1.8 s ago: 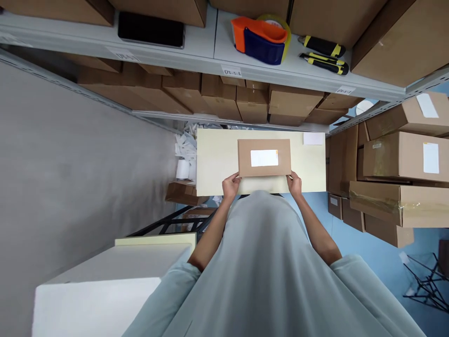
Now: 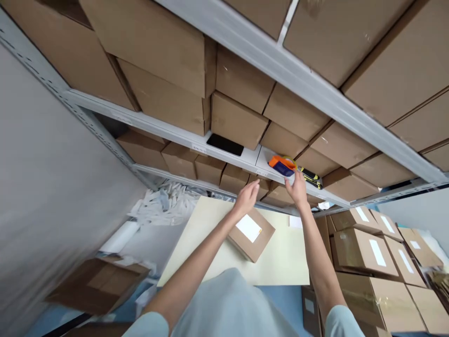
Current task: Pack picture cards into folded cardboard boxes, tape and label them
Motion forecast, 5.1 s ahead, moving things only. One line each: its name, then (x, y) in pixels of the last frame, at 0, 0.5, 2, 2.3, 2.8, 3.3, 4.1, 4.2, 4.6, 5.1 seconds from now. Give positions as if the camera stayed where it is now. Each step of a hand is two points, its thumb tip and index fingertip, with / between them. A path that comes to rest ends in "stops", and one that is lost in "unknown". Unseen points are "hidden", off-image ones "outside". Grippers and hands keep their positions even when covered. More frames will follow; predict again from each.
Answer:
small labeled cardboard box: (251, 232) (251, 232) (251, 232) (251, 232) (251, 232) (251, 232) (251, 232) (250, 225) (256, 226) (259, 227)
orange and blue tape dispenser: (283, 166) (280, 165) (303, 254) (302, 259) (286, 275) (283, 258) (276, 260) (277, 260) (279, 263) (303, 252)
left hand: (257, 186)/(261, 182) (255, 204)/(262, 198) (306, 258)/(300, 246) (303, 261)/(302, 261) (272, 278)/(273, 279) (238, 262)/(238, 262) (245, 249)/(231, 247) (243, 249)/(232, 247) (264, 243)/(248, 239) (261, 243)/(246, 240)
right hand: (286, 179)/(290, 171) (280, 171)/(284, 165) (297, 268)/(294, 254) (299, 272)/(298, 262) (291, 285)/(291, 276) (283, 269)/(284, 256) (276, 272)/(277, 264) (276, 272)/(277, 265) (277, 275)/(279, 270) (301, 262)/(302, 255)

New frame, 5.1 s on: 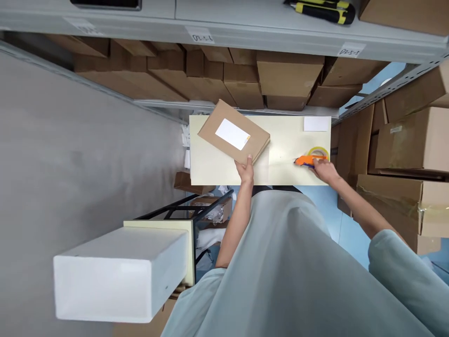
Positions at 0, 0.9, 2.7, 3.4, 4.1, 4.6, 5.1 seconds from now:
small labeled cardboard box: (234, 134) (237, 139) (252, 151) (248, 152) (244, 152) (251, 150) (250, 147)
orange and blue tape dispenser: (312, 158) (284, 134) (307, 146) (284, 169) (306, 174) (306, 143) (300, 131)
left hand: (248, 152)/(237, 150) (243, 162)/(239, 161) (274, 152)/(281, 144) (276, 170)/(278, 166) (273, 157)/(274, 147) (276, 168)/(282, 160) (276, 169)/(282, 160)
right hand: (307, 168)/(312, 162) (286, 144)/(285, 138) (309, 153)/(308, 146) (286, 177)/(283, 171) (311, 181)/(306, 177) (305, 151)/(307, 144) (296, 140)/(297, 133)

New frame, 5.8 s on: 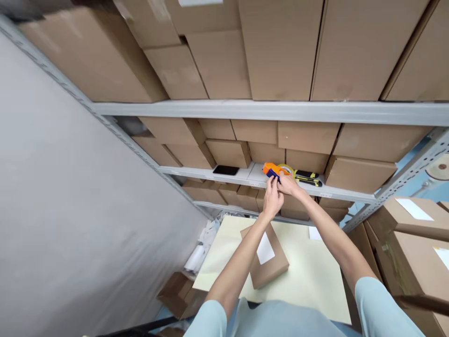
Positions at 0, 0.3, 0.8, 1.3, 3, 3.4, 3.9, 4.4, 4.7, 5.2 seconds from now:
small labeled cardboard box: (266, 254) (266, 254) (272, 243) (272, 245) (267, 249) (275, 242) (277, 249) stops
left hand: (279, 192)/(278, 176) (274, 200)/(275, 185) (286, 263)/(286, 250) (292, 266)/(287, 253) (266, 218)/(265, 224) (256, 226)/(258, 226) (258, 241)/(259, 245) (276, 258)/(275, 240) (279, 265)/(284, 251) (278, 259)/(278, 243)
right hand: (278, 181)/(280, 175) (274, 178)/(275, 175) (300, 217)/(302, 209) (295, 262)/(290, 259) (297, 260)/(287, 263) (299, 253)/(301, 252) (303, 258)/(306, 257) (285, 256)/(301, 247) (283, 262)/(290, 251) (288, 262)/(296, 249)

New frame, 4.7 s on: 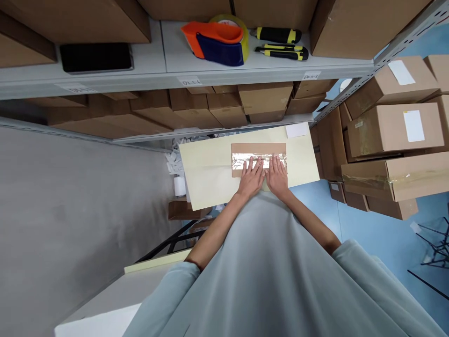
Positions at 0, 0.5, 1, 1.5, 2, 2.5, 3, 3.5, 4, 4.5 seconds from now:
small labeled cardboard box: (259, 159) (259, 158) (260, 158) (255, 142) (254, 148) (252, 152) stops
left hand: (264, 174)/(265, 161) (262, 169)/(256, 155) (235, 163)/(228, 156) (231, 169)/(230, 163) (231, 172)/(232, 167) (222, 172)/(224, 164) (262, 146)/(264, 140) (296, 136)/(285, 133) (300, 135)/(287, 133) unknown
right hand: (267, 169)/(270, 158) (272, 168)/(277, 155) (285, 161)/(287, 155) (282, 157)/(281, 154) (278, 162)/(277, 164) (287, 172)/(286, 168) (304, 146)/(303, 143) (302, 132)/(302, 129) (304, 131)/(302, 131) (306, 128)/(302, 128)

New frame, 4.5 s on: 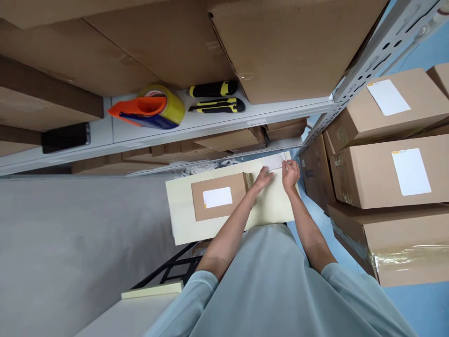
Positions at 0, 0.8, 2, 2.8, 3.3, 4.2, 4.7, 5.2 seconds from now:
white adhesive label: (274, 163) (270, 164) (268, 166) (230, 217) (168, 238) (124, 261) (123, 264) (135, 287)
right hand: (284, 163)/(281, 162) (269, 169)/(265, 158) (271, 170)/(266, 160) (235, 201)/(239, 196) (157, 253)/(182, 242) (105, 281)/(144, 265) (116, 278)/(156, 259) (115, 298)/(144, 279)

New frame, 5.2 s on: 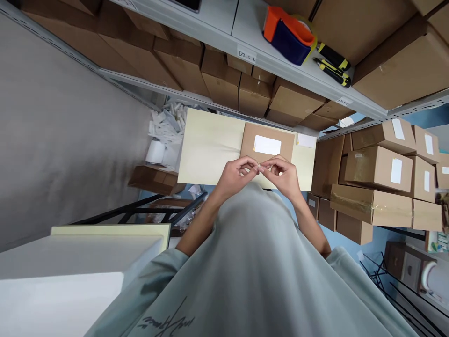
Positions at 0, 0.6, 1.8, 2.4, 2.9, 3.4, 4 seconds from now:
white adhesive label: (261, 168) (273, 165) (243, 164) (235, 146) (260, 155) (276, 157) (289, 159)
left hand: (261, 168)/(257, 169) (244, 162)/(240, 170) (140, 84)/(135, 79) (222, 142)/(223, 146) (254, 152)/(249, 156) (273, 155)/(266, 158) (282, 161)/(276, 162)
right hand: (259, 166)/(261, 167) (283, 160)/(282, 166) (253, 166)/(255, 175) (235, 168)/(235, 170) (271, 160)/(268, 163) (288, 158)/(285, 161) (306, 154)/(300, 155)

